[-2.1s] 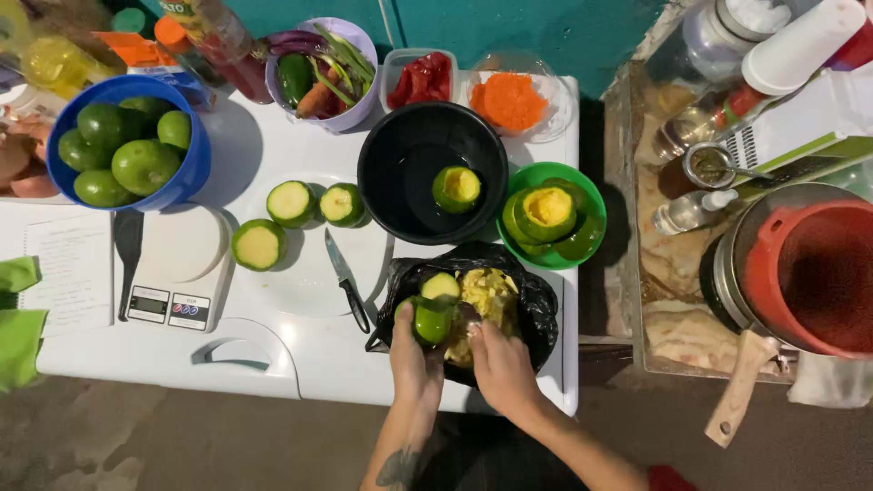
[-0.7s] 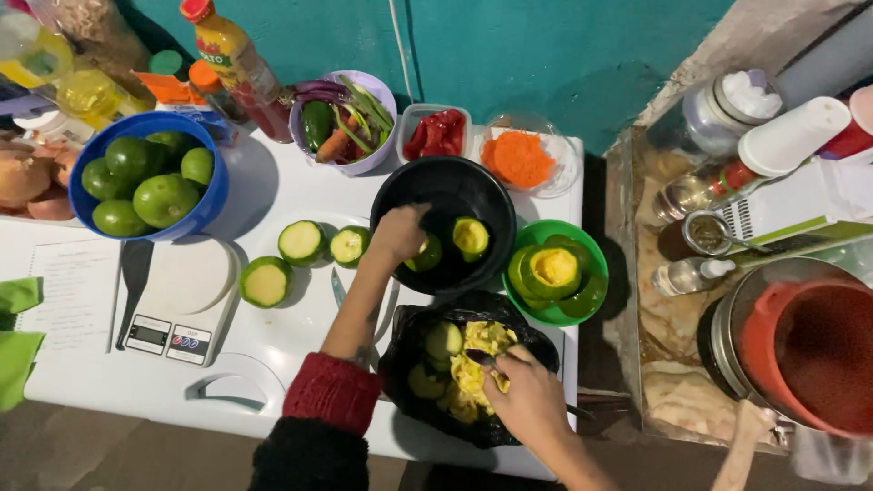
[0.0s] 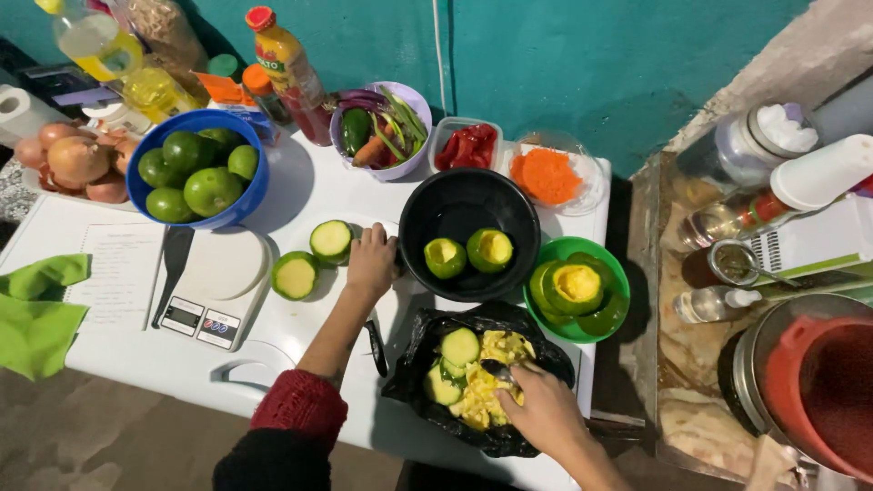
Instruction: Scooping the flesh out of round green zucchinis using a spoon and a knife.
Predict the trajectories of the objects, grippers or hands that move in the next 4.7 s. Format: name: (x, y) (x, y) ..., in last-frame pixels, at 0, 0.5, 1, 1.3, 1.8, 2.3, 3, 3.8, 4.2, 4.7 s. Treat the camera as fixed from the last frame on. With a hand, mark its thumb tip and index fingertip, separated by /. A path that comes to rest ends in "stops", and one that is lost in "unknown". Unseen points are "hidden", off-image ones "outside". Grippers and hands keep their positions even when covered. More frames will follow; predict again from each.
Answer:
round green zucchini with cut top: (385, 271) (385, 291) (482, 375) (476, 376) (486, 384) (487, 385) (493, 389) (486, 382) (491, 388) (479, 380)
metal spoon: (510, 378) (516, 361) (514, 372) (519, 363) (537, 367) (556, 371) (591, 379) (521, 371) (600, 386) (502, 386)
left hand: (390, 267)/(390, 245) (401, 296)/(368, 274) (448, 361)/(478, 355) (447, 357)/(476, 348) (463, 354)/(481, 347) (474, 347)/(492, 352) (479, 352)/(493, 356) (454, 360)/(478, 337) (481, 356)/(493, 352) (478, 377)/(475, 348)
right hand: (500, 391)/(509, 368) (507, 383)/(512, 367) (495, 386)/(505, 362) (511, 367)/(514, 358) (513, 385)/(509, 364) (526, 382)/(508, 357) (523, 391)/(509, 364) (519, 379)/(522, 372) (522, 383)/(523, 375) (511, 390)/(514, 406)

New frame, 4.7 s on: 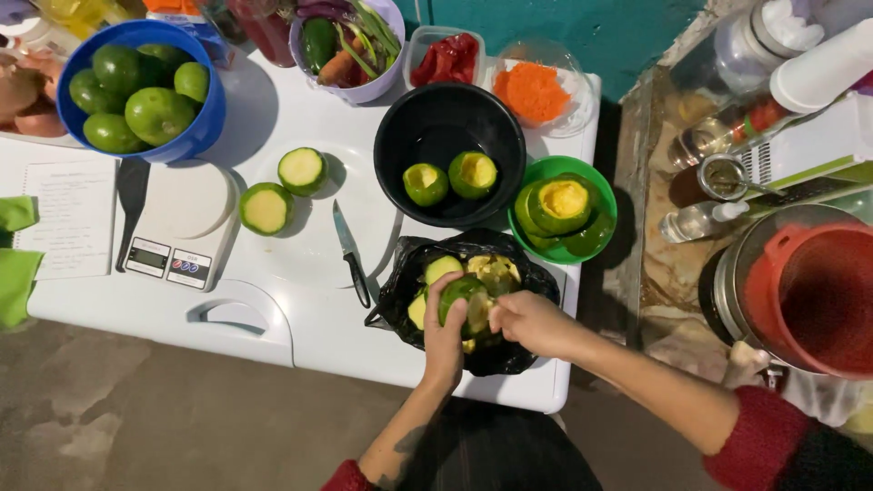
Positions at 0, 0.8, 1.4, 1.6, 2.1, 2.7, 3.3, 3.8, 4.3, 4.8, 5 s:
round green zucchini with cut top: (465, 304) (464, 313) (428, 309) (438, 300) (441, 283) (446, 312) (473, 326) (471, 299) stops
metal spoon: (488, 311) (485, 321) (499, 292) (493, 291) (500, 257) (573, 317) (569, 328) (567, 324) (566, 319) (563, 269) (563, 304)
left hand: (464, 302)/(459, 275) (466, 302)/(474, 282) (432, 295)/(430, 280) (434, 279)/(441, 257) (433, 255)/(444, 245) (429, 282)/(458, 279) (466, 292)/(477, 287) (487, 305)/(480, 272) (467, 278)/(474, 270) (457, 268)/(478, 269) (467, 275)/(477, 271)
right hand: (497, 314)/(500, 329) (492, 326)/(492, 328) (501, 300)/(506, 287) (491, 299)/(491, 280) (508, 270)/(504, 233) (498, 308)/(496, 291) (502, 323)/(497, 306) (497, 318)/(496, 323) (496, 304)/(498, 295) (498, 298)/(485, 278) (502, 306)/(498, 289)

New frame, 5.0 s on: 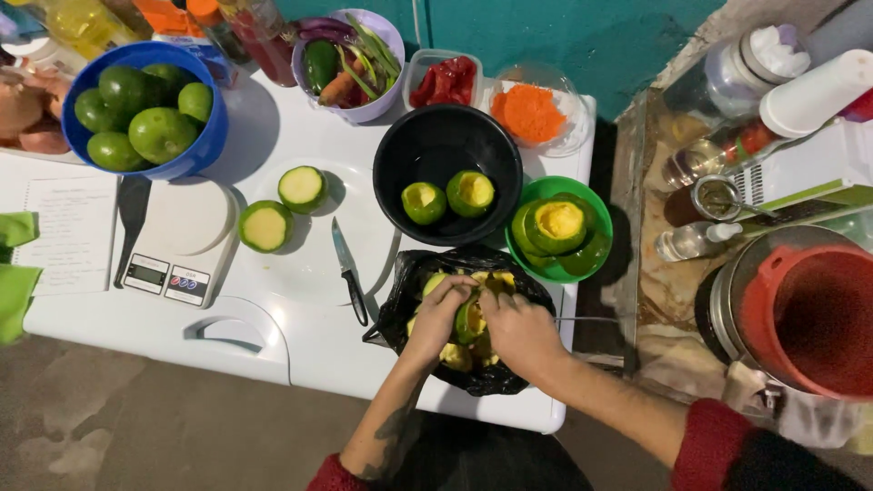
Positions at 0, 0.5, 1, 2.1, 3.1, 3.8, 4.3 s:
round green zucchini with cut top: (468, 316) (469, 312) (429, 312) (458, 325) (468, 333) (465, 318) (466, 323)
metal spoon: (561, 319) (526, 311) (496, 304) (553, 304) (560, 303) (575, 327) hidden
left hand: (465, 290)/(475, 286) (481, 314)/(478, 290) (430, 306)/(426, 288) (442, 292)/(466, 300) (453, 297)/(466, 303) (470, 310)/(471, 294) (478, 338)/(468, 298)
right hand: (499, 321)/(495, 304) (492, 335)/(489, 338) (501, 315)/(502, 316) (495, 317)/(490, 306) (500, 333)/(492, 312) (496, 322)/(498, 317) (488, 345)/(493, 356)

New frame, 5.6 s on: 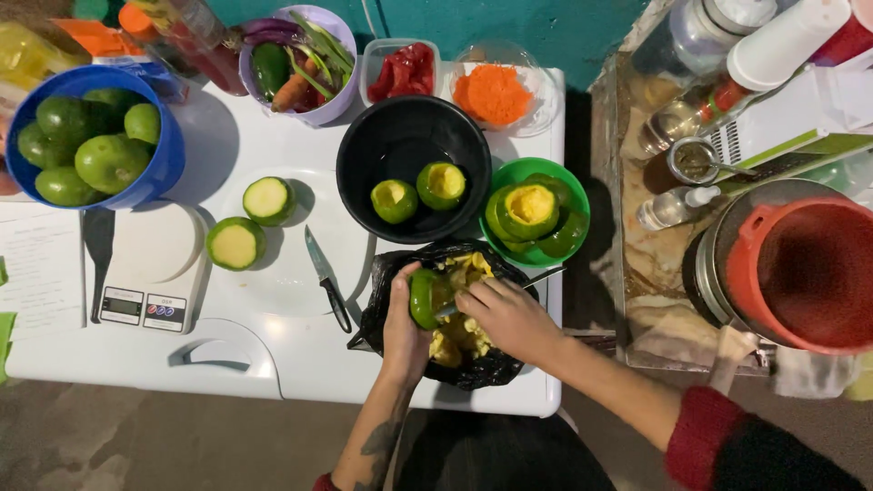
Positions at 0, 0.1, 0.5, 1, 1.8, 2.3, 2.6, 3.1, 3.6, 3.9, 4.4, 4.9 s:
round green zucchini with cut top: (430, 297) (429, 298) (439, 304) (441, 310) (449, 302) (447, 324) (446, 318) (438, 323) (445, 326) (444, 336) (435, 325) (399, 316)
metal spoon: (494, 293) (500, 291) (533, 291) (544, 304) (560, 324) (547, 320) (515, 326) (466, 336) (480, 358) (489, 371) (502, 392) (548, 318)
left hand: (396, 279)/(419, 263) (399, 279)/(417, 263) (427, 293)/(439, 270) (443, 308)/(448, 284) (447, 331)/(441, 274) (442, 300)/(455, 283) (454, 320)/(456, 289) (447, 339)/(452, 298) (453, 346)/(462, 307) (450, 364)/(465, 325) (449, 345)/(452, 305) (366, 295)/(397, 282)
right hand: (475, 315)/(463, 299) (488, 313)/(473, 295) (472, 308)/(462, 288) (464, 335)/(469, 345) (476, 315)/(488, 320) (475, 325)/(473, 314) (471, 333)/(484, 344) (464, 341)/(475, 352) (468, 350)/(480, 359) (468, 358)/(482, 362) (464, 333)/(479, 342) (479, 309)/(485, 304)

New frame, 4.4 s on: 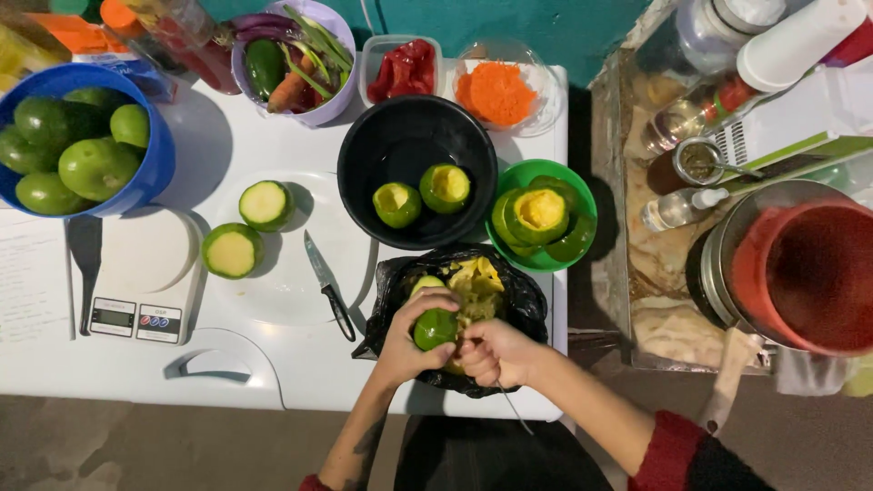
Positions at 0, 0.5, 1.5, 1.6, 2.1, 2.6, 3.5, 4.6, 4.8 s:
round green zucchini with cut top: (436, 330) (399, 321) (447, 339) (449, 340) (454, 337) (451, 346) (437, 342) (437, 323) (432, 309)
metal spoon: (503, 396) (550, 321) (535, 306) (541, 317) (544, 349) (547, 380) (511, 401) (528, 296) (535, 306)
left hand: (450, 351)/(453, 310) (365, 300)/(396, 286) (432, 306)/(442, 294) (440, 314)/(446, 297) (467, 351)/(466, 314) (466, 371)/(470, 328) (451, 362)/(450, 330) (430, 304)/(437, 291) (435, 300)/(441, 282)
right hand: (465, 335)/(479, 345) (480, 312)/(486, 307) (471, 325)/(470, 314) (470, 334)/(478, 331) (474, 363)/(482, 363) (477, 359)/(491, 364) (467, 343)/(488, 352) (464, 312)/(461, 295) (460, 319)/(468, 316)

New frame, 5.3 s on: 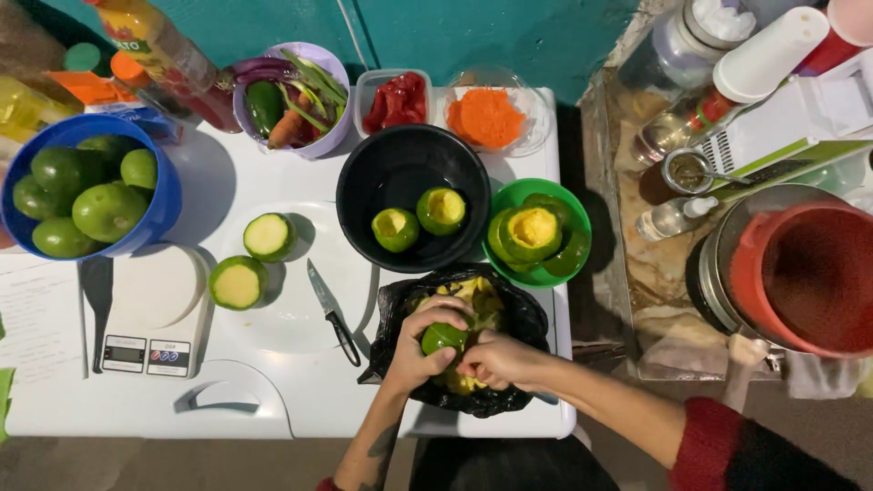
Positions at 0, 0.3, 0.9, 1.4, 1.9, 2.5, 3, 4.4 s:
round green zucchini with cut top: (443, 341) (444, 345) (447, 343) (446, 328) (401, 327) (431, 340) (450, 348) (425, 336)
metal spoon: (532, 391) (523, 404) (536, 313) (543, 335) (526, 325) (541, 306) (534, 295) (478, 340)
left hand: (456, 354)/(462, 327) (456, 361)/(464, 335) (432, 318)/(443, 307) (453, 321)/(459, 303) (370, 314)/(398, 292) (398, 314)/(430, 297) (427, 314)/(457, 312) (416, 328)/(422, 305)
right hand: (464, 364)/(476, 371) (468, 363)/(483, 371) (477, 330)/(471, 320) (473, 346)/(485, 355) (499, 340)/(502, 327) (469, 347)/(467, 318) (482, 333)/(468, 314) (482, 343)/(498, 359)

